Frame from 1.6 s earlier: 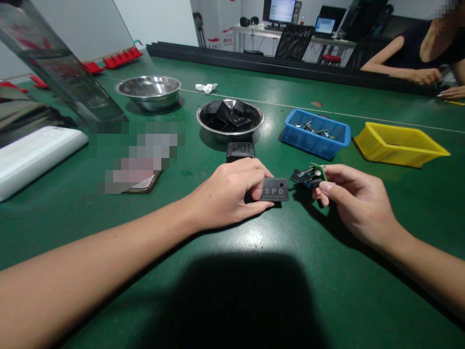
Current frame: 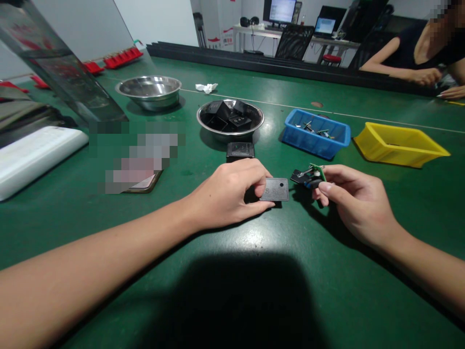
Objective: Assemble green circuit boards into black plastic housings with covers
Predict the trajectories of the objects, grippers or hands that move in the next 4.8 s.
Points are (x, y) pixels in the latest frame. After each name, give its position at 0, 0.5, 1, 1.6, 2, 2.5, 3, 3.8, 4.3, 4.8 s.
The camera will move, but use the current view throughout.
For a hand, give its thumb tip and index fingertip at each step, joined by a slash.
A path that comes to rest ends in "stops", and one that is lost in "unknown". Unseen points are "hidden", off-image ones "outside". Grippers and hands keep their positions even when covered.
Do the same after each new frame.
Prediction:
left hand: (270, 201)/(259, 199) (270, 203)/(278, 178) (272, 202)/(271, 183) (271, 204)/(266, 184) (272, 204)/(267, 185) (268, 201)/(274, 185) (269, 200)/(274, 185) (269, 201)/(274, 186) (260, 198)/(269, 179) (272, 203)/(278, 178)

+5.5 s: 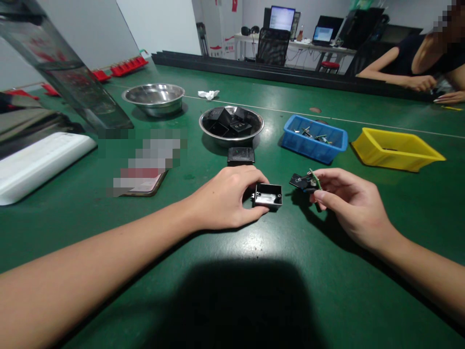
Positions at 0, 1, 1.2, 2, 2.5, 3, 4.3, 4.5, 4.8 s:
green circuit board: (310, 182) (309, 183) (309, 183) (308, 183) (306, 184) (306, 187) stops
right hand: (311, 193)/(312, 180) (308, 196)/(310, 179) (308, 196)/(310, 179) (305, 199)/(309, 182) (304, 200)/(309, 185) (303, 202)/(305, 184) (302, 204)/(300, 186) stops

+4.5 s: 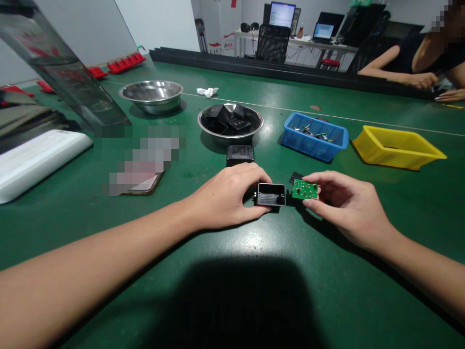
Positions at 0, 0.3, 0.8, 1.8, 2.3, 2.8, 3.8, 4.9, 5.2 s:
left hand: (269, 206)/(271, 191) (268, 206)/(270, 191) (268, 206)/(270, 191) (262, 206)/(267, 186) (262, 204)/(268, 190) (260, 204)/(267, 190) (260, 205)/(266, 191) (260, 204)/(266, 190) (268, 204)/(270, 180)
right hand: (302, 203)/(301, 184) (302, 203)/(300, 184) (303, 202)/(301, 183) (303, 201)/(302, 183) (303, 201)/(301, 183) (303, 201)/(302, 183) (303, 202)/(300, 183) (317, 184)/(318, 209) (317, 179)/(314, 209)

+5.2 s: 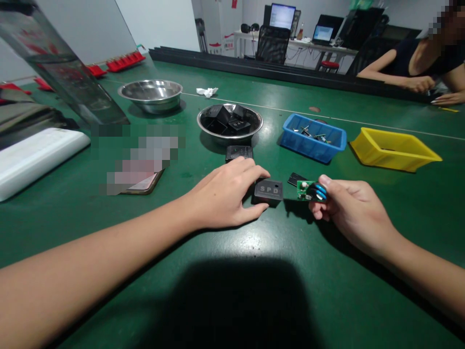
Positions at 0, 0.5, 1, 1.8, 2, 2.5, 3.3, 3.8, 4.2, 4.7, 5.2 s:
black plastic SPD housing: (268, 191) hidden hidden (267, 192) (266, 194) (267, 198) stops
green circuit board: (312, 191) (297, 206) (293, 199) (300, 194) (309, 187) (296, 216) (296, 216) (299, 217) (297, 216) (297, 214) (298, 207)
left hand: (266, 204)/(269, 181) (286, 214)/(289, 192) (282, 206)/(288, 186) (265, 206)/(272, 188) (261, 205)/(270, 185) (268, 212)/(280, 186) (264, 217)/(266, 199) stops
right hand: (316, 179)/(312, 209) (308, 198)/(298, 225) (295, 218)/(295, 188) (301, 209)/(302, 191) (307, 202)/(310, 191) (304, 210)/(303, 219) (308, 211)/(314, 219) (311, 214)/(326, 223) (310, 214)/(319, 222) stops

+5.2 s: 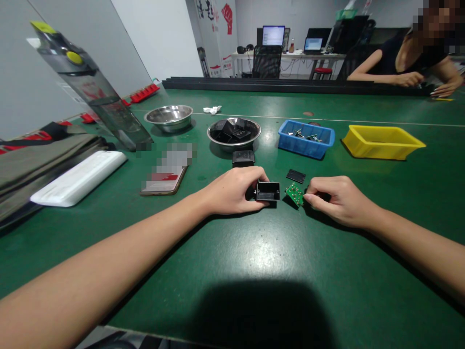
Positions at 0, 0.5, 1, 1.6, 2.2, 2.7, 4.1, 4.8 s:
right hand: (305, 197)/(315, 207) (305, 198)/(316, 207) (305, 198)/(315, 207) (305, 198)/(314, 207) (303, 198)/(313, 206) (305, 198)/(314, 206) (300, 207)/(290, 194) (307, 200)/(297, 189)

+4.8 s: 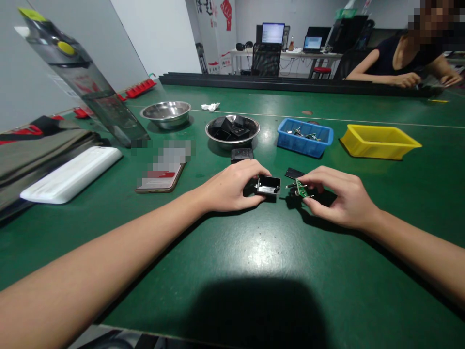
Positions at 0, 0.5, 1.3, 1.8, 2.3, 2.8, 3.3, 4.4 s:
black plastic SPD housing: (268, 186) (279, 203) (282, 205) (280, 197) (268, 183) (267, 184) (270, 195) (272, 192)
green circuit board: (299, 189) (295, 204) (284, 204) (281, 196) (268, 179) (267, 179) (271, 190) (273, 190)
flat black plastic cover: (294, 174) (294, 174) (294, 174) (294, 174) (292, 178) (287, 205) (288, 201) (292, 192)
left hand: (263, 196)/(271, 183) (279, 217)/(286, 200) (281, 215)/(286, 198) (278, 208)/(283, 190) (266, 194)/(266, 178) (265, 194)/(265, 179) (282, 215)/(284, 188) (272, 202)/(266, 189)
right hand: (305, 199)/(295, 187) (302, 215)/(288, 196) (298, 214)/(290, 211) (304, 203)/(293, 192) (298, 189)/(293, 182) (297, 199)/(291, 204) (297, 195)/(296, 195) (300, 191)/(302, 190)

